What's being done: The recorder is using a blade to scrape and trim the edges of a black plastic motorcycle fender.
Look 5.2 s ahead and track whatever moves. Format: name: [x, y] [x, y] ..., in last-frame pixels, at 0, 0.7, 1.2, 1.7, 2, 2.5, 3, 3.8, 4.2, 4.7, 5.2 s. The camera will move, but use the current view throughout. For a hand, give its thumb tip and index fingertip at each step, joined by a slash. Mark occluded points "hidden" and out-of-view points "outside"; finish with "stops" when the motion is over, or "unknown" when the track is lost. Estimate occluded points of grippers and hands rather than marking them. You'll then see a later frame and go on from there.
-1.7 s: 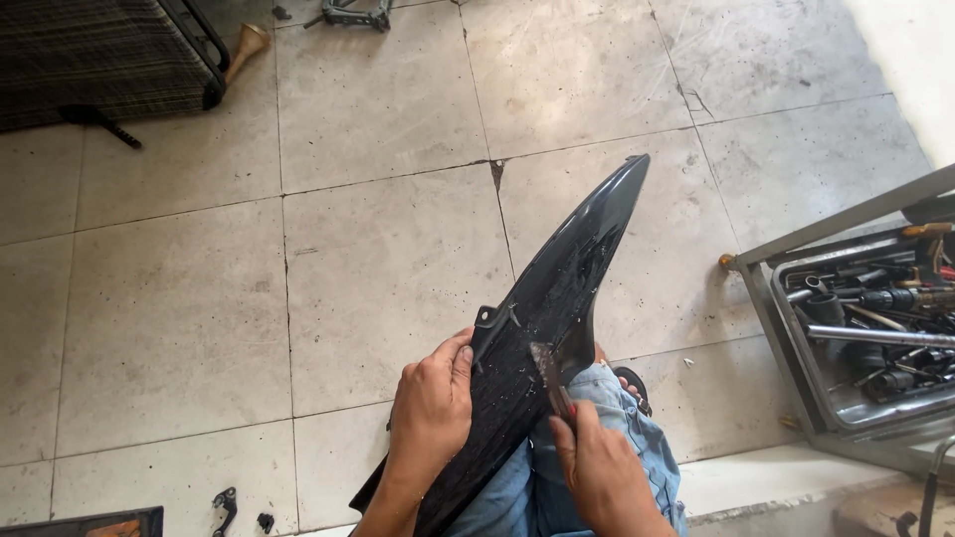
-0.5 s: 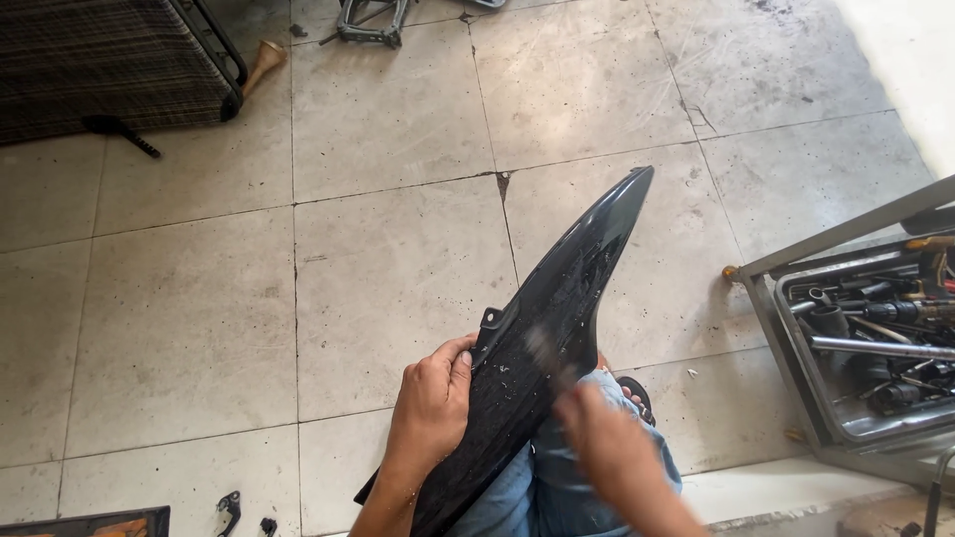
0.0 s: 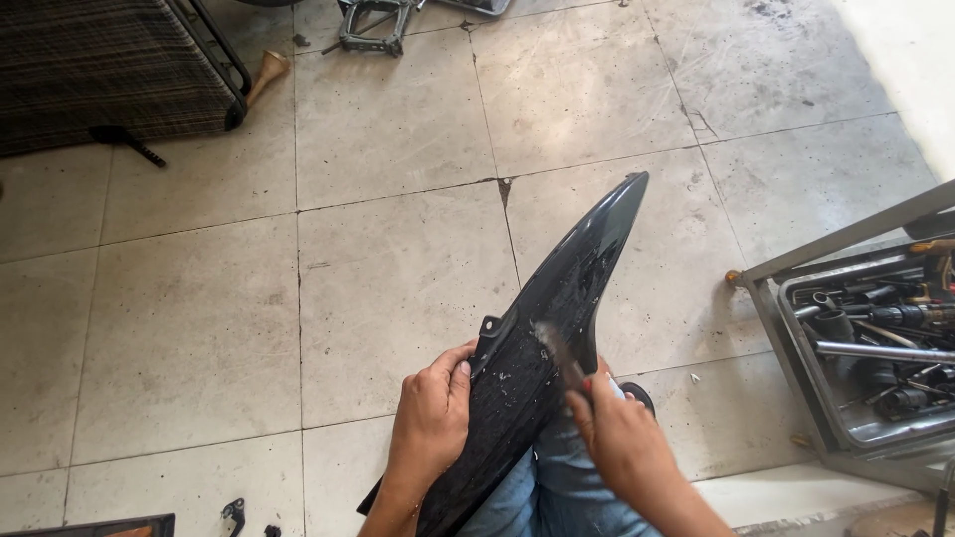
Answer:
black plastic motorcycle fender: [519, 373] [517, 374] [518, 377] [517, 375] [513, 376] [514, 377] [506, 378] [508, 345] [536, 372] [528, 385] [533, 400]
red utility knife: [575, 377] [565, 380] [565, 378] [570, 372] [559, 382] [558, 370] [571, 352] [648, 303] [630, 337] [641, 349] [656, 342]
left hand: [461, 367]/[472, 346] [459, 366]/[468, 351] [460, 365]/[469, 352] [459, 365]/[468, 358] [456, 364]/[464, 356] [457, 364]/[467, 355] [451, 361]/[459, 352] [463, 362]/[444, 339] [493, 363]/[479, 333] [544, 481]/[575, 430] [567, 366]/[580, 328]
right hand: [575, 390]/[585, 401] [568, 399]/[585, 411] [558, 415]/[575, 418] [561, 412]/[576, 418] [554, 416]/[570, 421] [552, 403]/[572, 412] [571, 376]/[587, 388] [598, 310]/[619, 299] [596, 341]/[610, 336] [606, 353]/[619, 354] [623, 355]/[632, 348]

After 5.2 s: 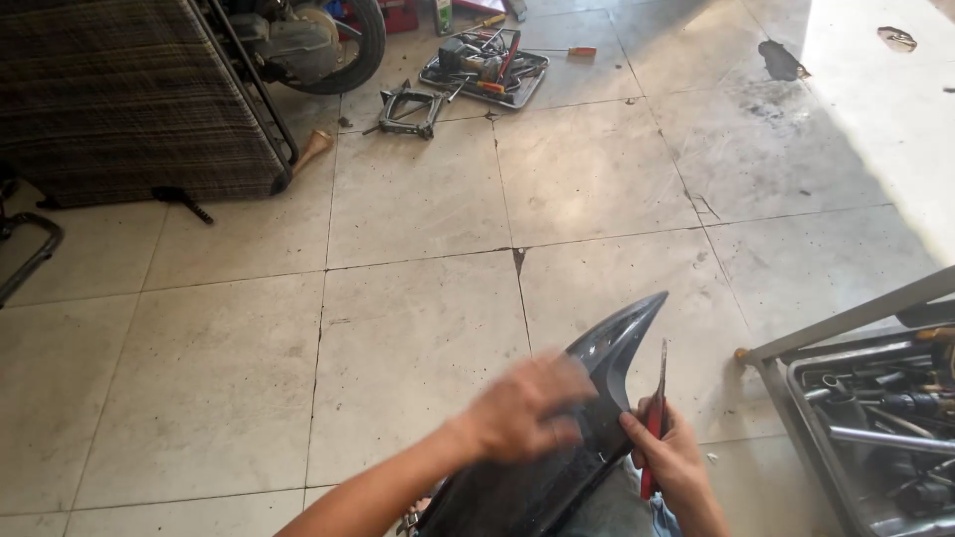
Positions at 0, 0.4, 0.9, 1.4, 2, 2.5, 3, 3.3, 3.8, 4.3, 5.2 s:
black plastic motorcycle fender: [534, 465] [550, 455] [555, 453] [553, 411] [553, 406] [547, 410] [540, 408] stops
red utility knife: [657, 415] [683, 419] [712, 396] [618, 463] [591, 455] [593, 419] [591, 413] [589, 411] [572, 437] [561, 466] [571, 451]
left hand: [569, 429]/[583, 393] [488, 411]/[476, 392] outside/[462, 519] [497, 532]/[480, 466] [515, 527]/[444, 444] [515, 521]/[446, 454] [513, 520]/[445, 457] [514, 520]/[445, 459] [518, 528]/[433, 445] stops
right hand: [624, 426]/[633, 420] [655, 422]/[664, 415] [681, 392]/[694, 385] [626, 481]/[624, 445] [603, 463]/[593, 444] [589, 446]/[584, 432] [586, 440]/[584, 430] [583, 446]/[580, 433] [575, 463]/[573, 451] [572, 484]/[571, 464] [577, 481]/[579, 460]

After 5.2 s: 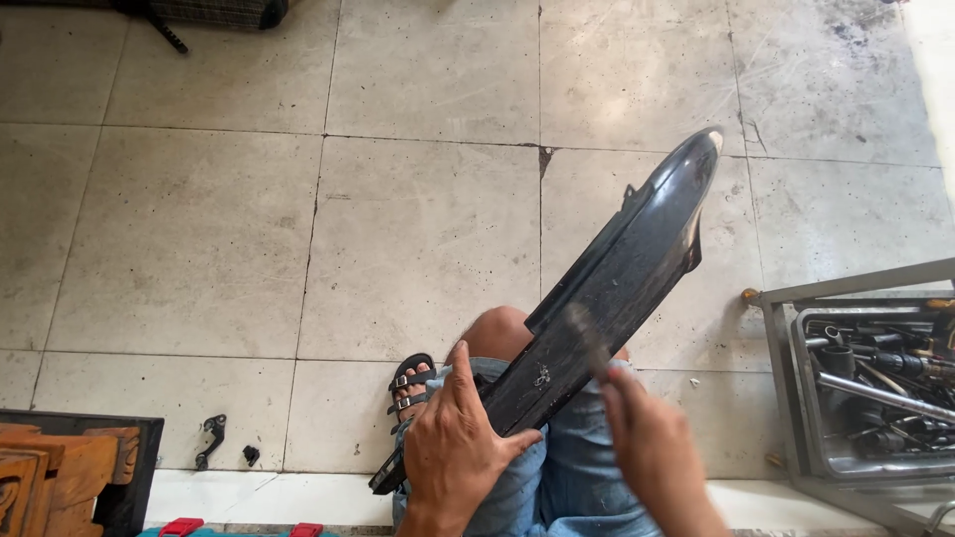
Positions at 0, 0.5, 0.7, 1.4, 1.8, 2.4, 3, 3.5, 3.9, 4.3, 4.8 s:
red utility knife: [604, 367] [611, 366] [578, 396] [593, 393] [607, 373] [635, 325] [646, 318] [627, 336] [622, 345] [620, 354] [603, 376]
right hand: [608, 396]/[610, 376] [609, 400]/[606, 391] [598, 415]/[597, 400] [602, 419]/[603, 410] [605, 405]/[605, 394] [627, 362]/[625, 343] [641, 348]/[637, 336] [629, 361]/[627, 353] [631, 365]/[629, 354] [633, 374]/[625, 363] [618, 396]/[612, 380]

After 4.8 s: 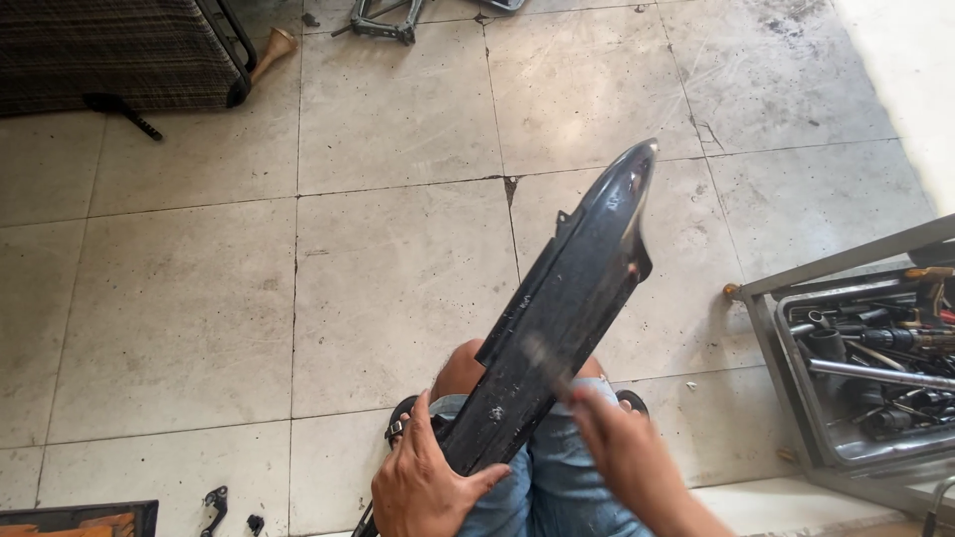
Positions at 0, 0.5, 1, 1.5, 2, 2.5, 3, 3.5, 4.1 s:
black plastic motorcycle fender: [531, 351] [537, 353] [568, 382] [566, 420] [570, 391] [589, 381] [572, 404] [562, 383] [544, 386]
red utility knife: [569, 392] [597, 351] [660, 335] [653, 322] [643, 315] [681, 323] [685, 340] [628, 338] [617, 325]
left hand: [514, 470]/[418, 395] [513, 473]/[417, 396] [486, 501]/[439, 438] [455, 507]/[420, 433] [629, 438]/[626, 400] [405, 397]/[368, 355] [427, 394]/[395, 394] [413, 321]/[366, 311] [467, 320]/[439, 302]
right hand: [584, 409]/[579, 395] [590, 391]/[586, 370] [632, 381]/[650, 332] [635, 362]/[644, 315] [635, 354]/[655, 343] [662, 357]/[678, 330] [664, 379]/[668, 356] [611, 372]/[627, 353] [598, 352]/[609, 341]

